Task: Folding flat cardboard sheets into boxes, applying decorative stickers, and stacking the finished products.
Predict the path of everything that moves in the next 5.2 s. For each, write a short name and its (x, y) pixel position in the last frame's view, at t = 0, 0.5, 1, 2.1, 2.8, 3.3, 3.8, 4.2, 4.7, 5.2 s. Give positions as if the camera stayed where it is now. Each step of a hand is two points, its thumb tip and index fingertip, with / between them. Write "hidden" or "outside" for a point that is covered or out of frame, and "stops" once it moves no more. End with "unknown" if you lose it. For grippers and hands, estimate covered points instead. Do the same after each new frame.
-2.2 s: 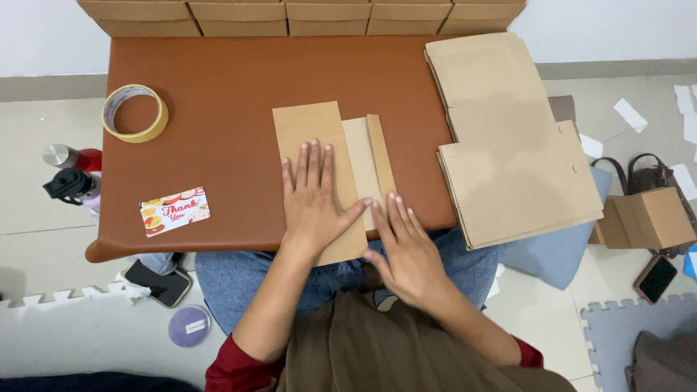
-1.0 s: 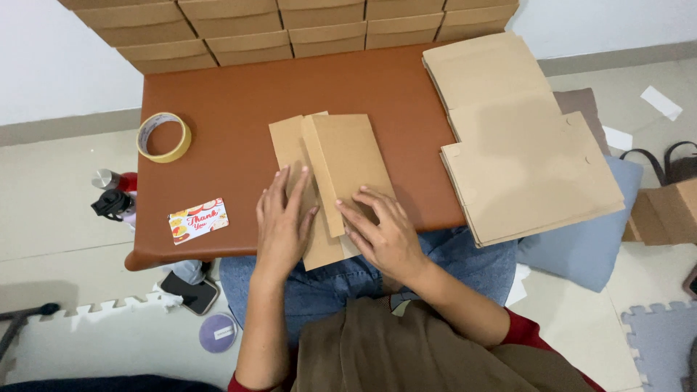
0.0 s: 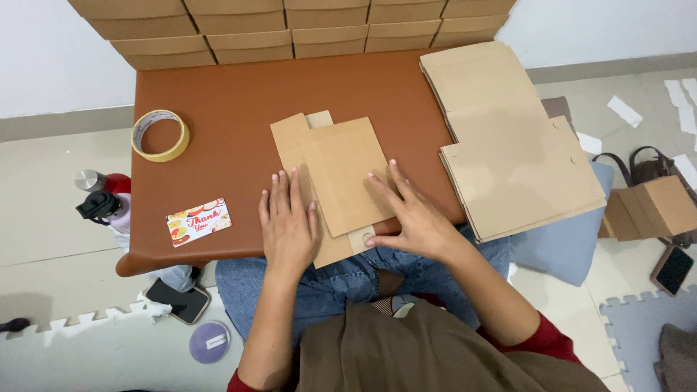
brown cardboard box blank: (335, 185) (338, 144) (336, 98) (350, 139) (341, 141) (347, 130) (345, 125) (340, 123) (335, 125) (347, 174)
left hand: (312, 204)/(298, 170) (356, 219)/(336, 182) (323, 163)/(312, 125) (378, 240)/(368, 204) (306, 246)/(273, 230) (352, 242)/(346, 210) (340, 211)/(280, 166) (343, 201)/(328, 163) (333, 152)/(324, 129) (343, 190)/(308, 161)
right hand: (369, 249)/(370, 173) (407, 112)/(399, 102) (390, 81)/(401, 62) (383, 257)/(390, 224) (375, 222)/(378, 198) (389, 215)/(380, 198) (390, 202)/(418, 156) (396, 197)/(374, 167) (365, 147)/(350, 126) (377, 187)/(375, 158)

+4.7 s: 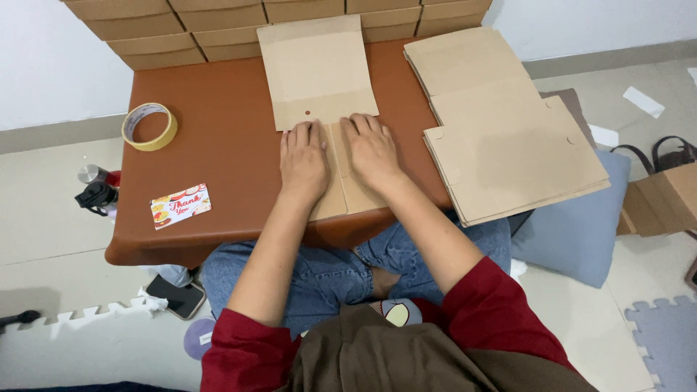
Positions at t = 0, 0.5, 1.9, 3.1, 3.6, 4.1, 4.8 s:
brown cardboard box blank: (327, 120) (336, 164) (341, 159) (348, 162) (331, 159) (309, 124) (307, 119)
left hand: (325, 145)/(317, 124) (333, 180)/(299, 151) (332, 109)/(303, 93) (285, 102)/(305, 62) (253, 101)/(254, 95) (240, 176)/(243, 142) (348, 162)/(351, 159)
right hand: (355, 141)/(341, 121) (365, 176)/(363, 148) (332, 112)/(351, 90) (355, 323)/(350, 271) (419, 231)/(408, 217) (419, 122)/(411, 110) (411, 166)/(408, 164)

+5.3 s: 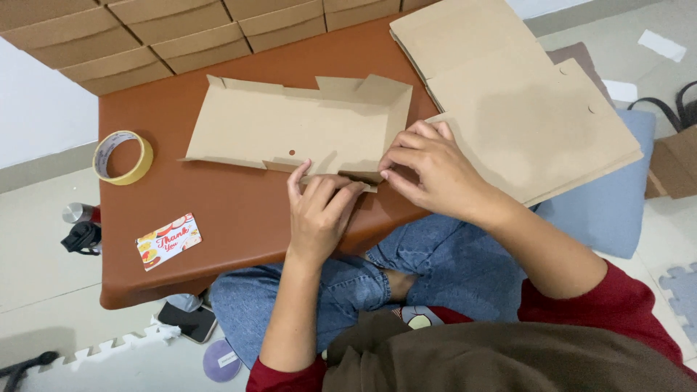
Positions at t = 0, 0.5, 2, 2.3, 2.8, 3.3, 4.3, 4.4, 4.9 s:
brown cardboard box blank: (303, 128) (299, 131) (305, 131) (315, 145) (318, 160) (317, 162) (317, 161) (319, 160) (329, 160)
left hand: (358, 186)/(361, 188) (360, 188)/(356, 199) (344, 200)/(353, 199) (295, 214)/(313, 221) (339, 256)/(337, 248) (331, 248)/(330, 242) (340, 251)/(332, 244) (334, 248)/(329, 242) (325, 248)/(324, 244)
right hand: (389, 175)/(389, 173) (374, 175)/(375, 177) (422, 111)/(384, 113) (414, 153)/(404, 156) (351, 226)/(347, 224) (351, 236)/(357, 243) (336, 235)/(348, 236) (330, 237)/(343, 237) (326, 237)/(328, 231)

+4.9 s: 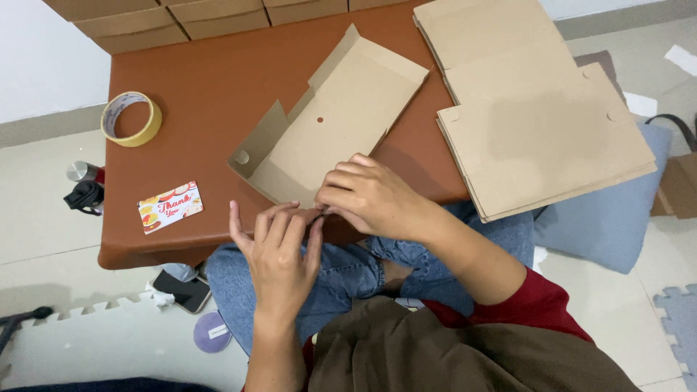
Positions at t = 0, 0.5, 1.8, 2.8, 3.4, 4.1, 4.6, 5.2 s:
brown cardboard box blank: (330, 128) (326, 120) (316, 96) (306, 109) (307, 111) (291, 122) (320, 120) (331, 139)
left hand: (317, 218)/(317, 213) (286, 193)/(282, 182) (310, 165)/(310, 172) (302, 168)/(301, 182) (305, 171)/(301, 169) (284, 187)/(281, 175) (302, 218)/(330, 201) (315, 185)/(304, 189)
right hand: (319, 206)/(323, 200) (385, 158)/(380, 134) (315, 151)/(321, 150) (313, 161)/(322, 161) (312, 152)/(315, 160) (324, 157)/(325, 159) (332, 239)/(333, 186) (390, 194)/(382, 194)

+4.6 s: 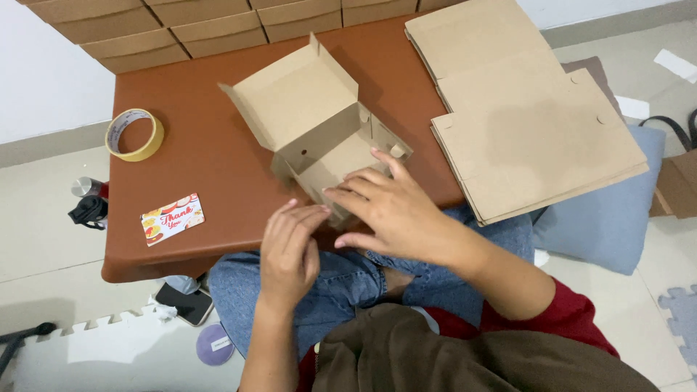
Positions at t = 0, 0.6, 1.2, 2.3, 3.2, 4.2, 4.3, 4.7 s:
brown cardboard box blank: (319, 133) (330, 151) (314, 160) (325, 164) stops
left hand: (304, 227)/(331, 211) (316, 196)/(306, 199) (326, 198)/(326, 200) (334, 209)/(333, 208) stops
right hand: (334, 248)/(333, 195) (389, 202)/(381, 203) (369, 204)/(365, 208) (355, 217)/(360, 227) stops

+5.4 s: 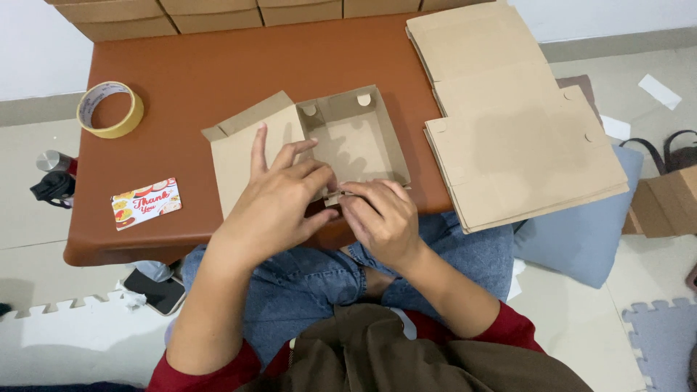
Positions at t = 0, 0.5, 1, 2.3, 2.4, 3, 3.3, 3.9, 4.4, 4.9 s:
brown cardboard box blank: (307, 152) (299, 148) (310, 156) (317, 149) (316, 150) (320, 147) (320, 148) (319, 147) (309, 163) (344, 184)
left hand: (326, 215)/(324, 193) (318, 212)/(312, 174) (284, 255)/(281, 241) (309, 250)/(296, 237) (310, 253)/(298, 246) (304, 239)/(302, 230) (306, 239)/(305, 225) (312, 246)/(306, 239) (342, 262)/(336, 258) (296, 268)/(311, 251)
right hand: (340, 196)/(344, 203) (336, 186)/(337, 189) (374, 181)/(364, 160) (320, 233)/(322, 236) (328, 234)/(327, 240) (319, 237)/(322, 245) (318, 242)/(322, 247) (319, 237)/(322, 238) (354, 248)/(338, 250) (452, 222)/(426, 231)

